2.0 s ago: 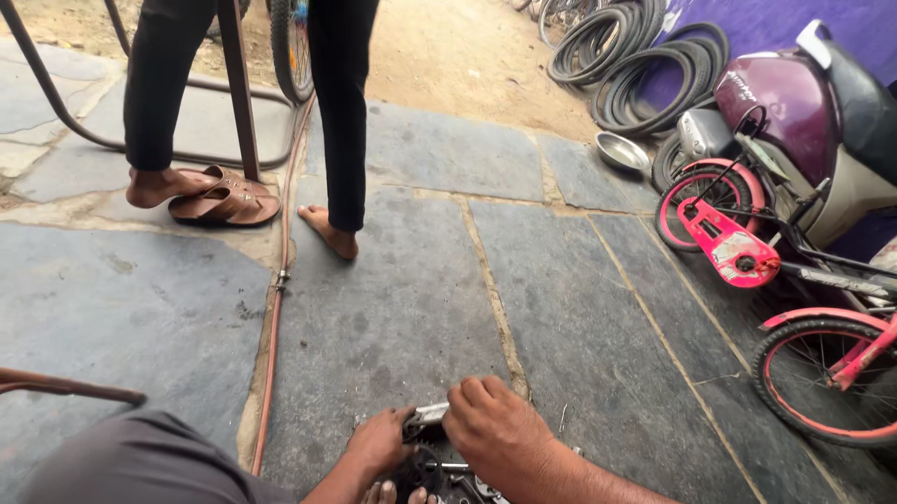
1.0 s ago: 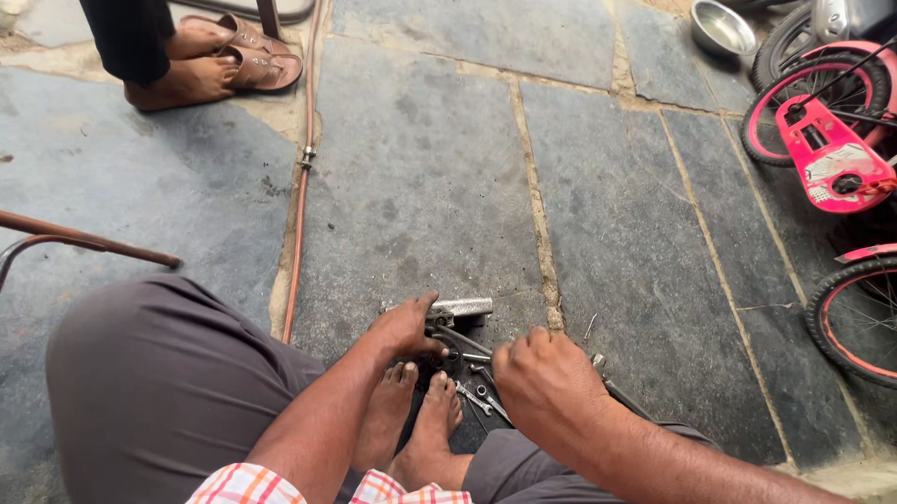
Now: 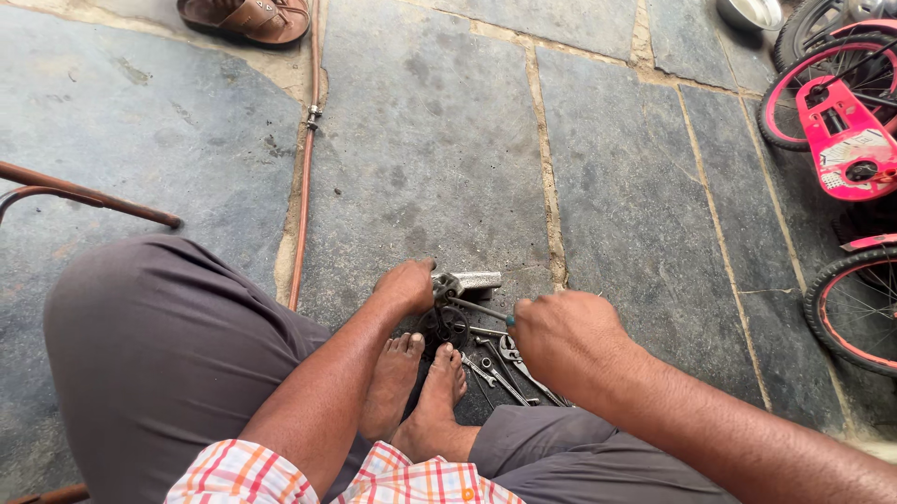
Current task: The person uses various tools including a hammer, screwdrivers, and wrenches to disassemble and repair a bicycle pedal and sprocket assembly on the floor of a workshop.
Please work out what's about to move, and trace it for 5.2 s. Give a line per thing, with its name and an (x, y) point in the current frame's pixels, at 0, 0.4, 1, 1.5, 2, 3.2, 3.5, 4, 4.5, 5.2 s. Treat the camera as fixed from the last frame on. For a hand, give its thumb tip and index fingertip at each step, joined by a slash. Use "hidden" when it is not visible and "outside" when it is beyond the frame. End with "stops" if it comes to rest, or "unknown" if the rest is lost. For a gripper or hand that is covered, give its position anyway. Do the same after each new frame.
blue-handled screwdriver: (499, 315) (477, 308) (507, 315) (511, 322) (575, 333) (539, 307) stops
bicycle pedal and sprocket assembly: (443, 302) (440, 308) (447, 305) (451, 307) (461, 309) (437, 300) (431, 290) stops
left hand: (416, 295)/(427, 267) (416, 298)/(428, 269) (426, 294)/(434, 263) (440, 289)/(440, 275) (447, 297)/(447, 296) (412, 301)/(408, 279) (423, 317)/(407, 275) (420, 304)/(419, 267) (426, 313)/(422, 267) (420, 305)/(421, 268)
right hand: (532, 339)/(542, 329) (517, 345)/(522, 328) (521, 341)/(550, 329) (530, 340)/(556, 343) (597, 342)/(613, 345) (494, 312)/(497, 296) (447, 307)/(445, 287) (450, 312)/(448, 302) (457, 312)/(449, 291) (448, 315)/(443, 300)

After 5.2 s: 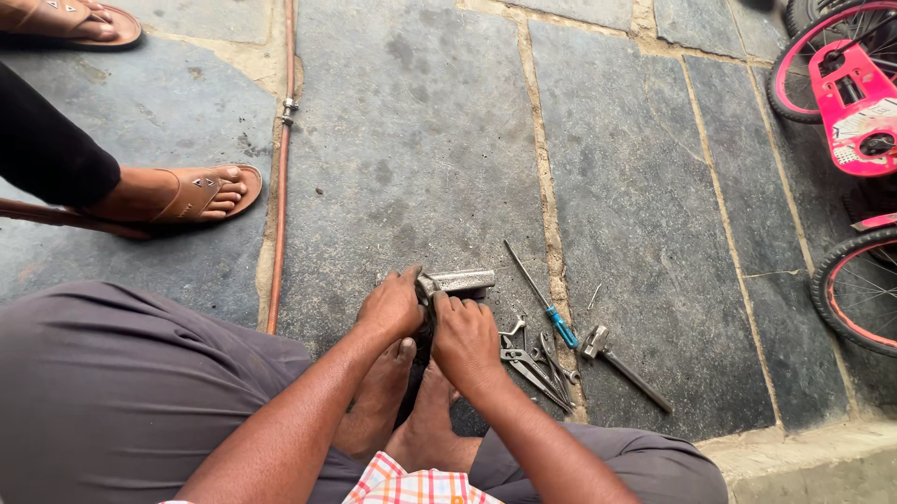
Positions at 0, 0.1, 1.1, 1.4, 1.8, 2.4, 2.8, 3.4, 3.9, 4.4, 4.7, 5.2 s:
left hand: (415, 306)/(416, 266) (417, 304)/(416, 265) (412, 298)/(421, 273) (418, 300)/(424, 267) (414, 301)/(420, 268) (417, 299)/(421, 265) (413, 304)/(421, 262) (425, 321)/(428, 267) (427, 321)/(425, 256) (434, 327)/(423, 266) (418, 309)/(424, 260) (403, 302)/(413, 260)

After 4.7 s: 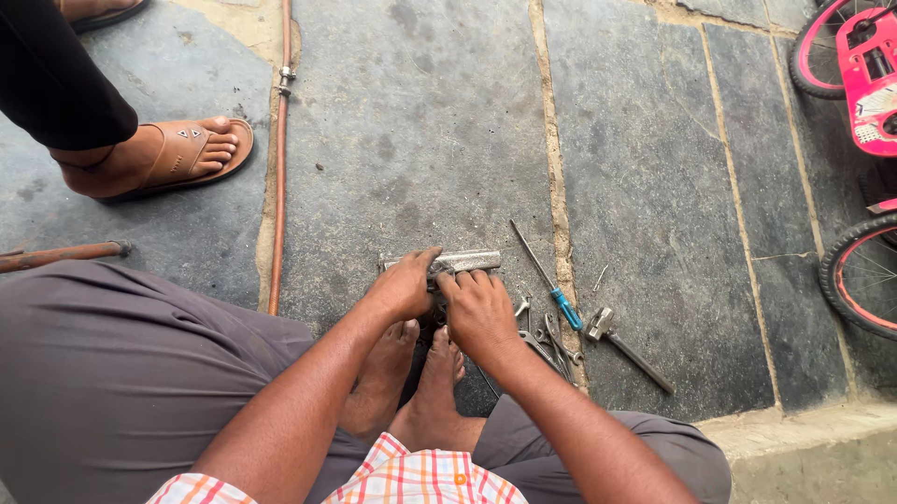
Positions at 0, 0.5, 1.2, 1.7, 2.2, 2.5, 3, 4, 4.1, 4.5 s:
blue-handled screwdriver: (547, 279) (547, 279) (547, 279) (547, 279) (547, 279) (547, 279) (547, 279) (554, 282) (557, 285) (568, 275)
left hand: (428, 294)/(435, 244) (413, 286)/(423, 243) (413, 290)/(421, 251) (411, 290)/(420, 250) (418, 292)/(424, 251) (418, 288)/(422, 248) (411, 285)/(422, 245) (455, 305)/(451, 250) (455, 306)/(449, 251) (442, 295)/(442, 277)
right hand: (457, 301)/(443, 277) (466, 296)/(456, 278) (459, 305)/(447, 278) (470, 299)/(461, 279) (458, 307)/(440, 277) (443, 294)/(449, 286) (482, 288)/(478, 256) (563, 324)/(573, 308) (560, 325)/(570, 312) (572, 305)/(581, 298)

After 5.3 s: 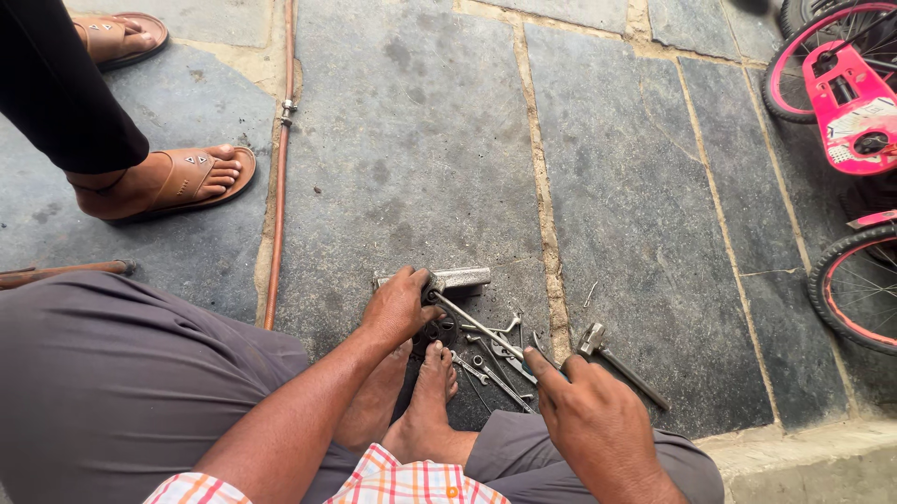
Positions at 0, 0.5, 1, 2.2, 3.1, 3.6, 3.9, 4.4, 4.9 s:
blue-handled screwdriver: (507, 346) (492, 354) (495, 351) (547, 359) (511, 332) (495, 314) (500, 326) (491, 313) (488, 306)
left hand: (443, 319)/(426, 289) (444, 317)/(425, 288) (442, 319)/(424, 285) (436, 319)/(436, 263) (427, 315)/(438, 273) stops
right hand: (540, 393)/(529, 348) (514, 401)/(502, 352) (516, 401)/(513, 352) (570, 390)/(577, 363) (551, 377)/(515, 329) (538, 342)/(504, 304) (527, 353)/(541, 343) (520, 344)/(527, 335) (507, 325)/(524, 325)

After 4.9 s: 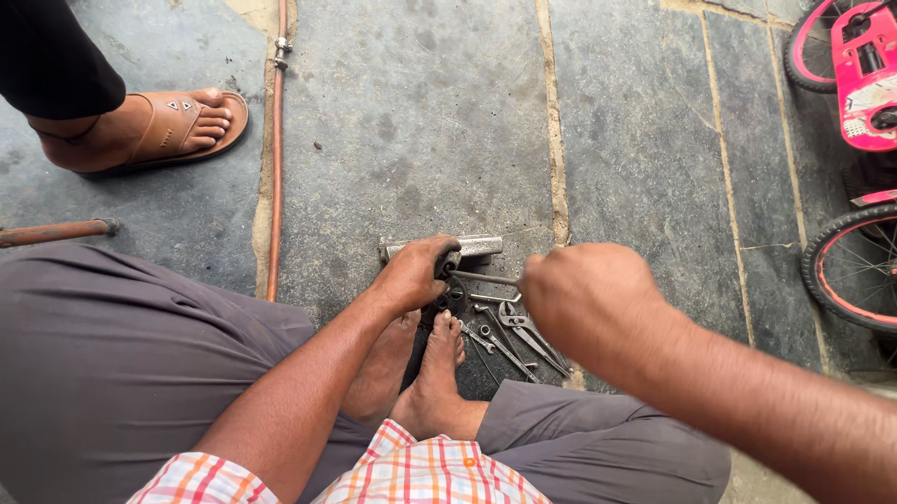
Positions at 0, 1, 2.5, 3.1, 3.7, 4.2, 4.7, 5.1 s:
blue-handled screwdriver: (512, 281) (515, 291) (500, 257) (507, 294) (514, 288) (515, 289) (517, 290) (508, 290)
right hand: (540, 305)/(558, 306) (559, 331)/(570, 333) (539, 273)/(555, 264) (552, 325)/(562, 316) (552, 319)/(561, 316) (535, 305)/(564, 309) (552, 322)/(563, 318) (542, 326)/(552, 315)

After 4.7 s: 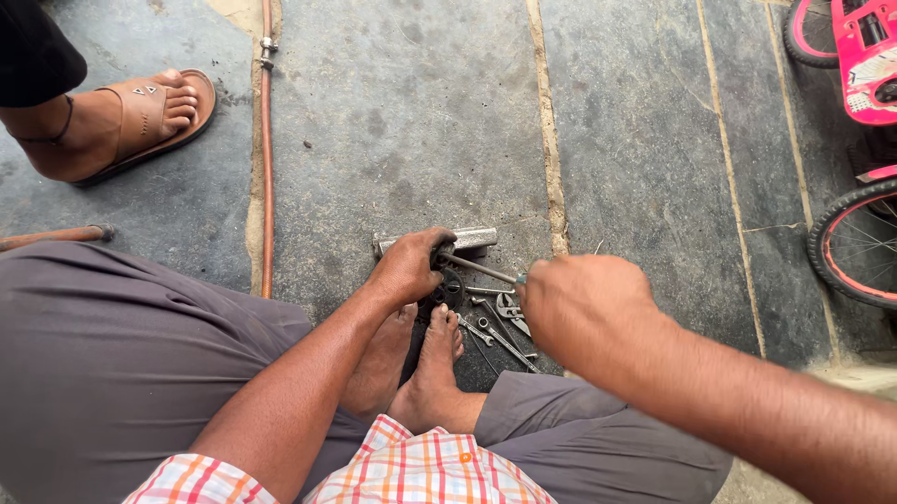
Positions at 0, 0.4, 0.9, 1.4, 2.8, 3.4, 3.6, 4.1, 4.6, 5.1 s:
blue-handled screwdriver: (510, 280) (500, 280) (507, 276) (505, 271) (500, 273) (502, 273) (511, 275) (492, 276) (503, 263) (504, 275)
left hand: (436, 277)/(453, 238) (437, 276)/(452, 237) (435, 277)/(453, 238) (436, 274)/(452, 235) (434, 274)/(452, 232) (423, 263)/(445, 217) (415, 257)/(433, 214) (409, 253)/(410, 219) stops
right hand: (546, 310)/(557, 307) (535, 314)/(545, 303) (529, 290)/(550, 287) (545, 297)/(556, 294) (535, 297)/(549, 287) (537, 303)/(546, 300) (542, 297)/(552, 270) (521, 307)/(526, 296) (520, 299)/(542, 276) (530, 303)/(543, 287)

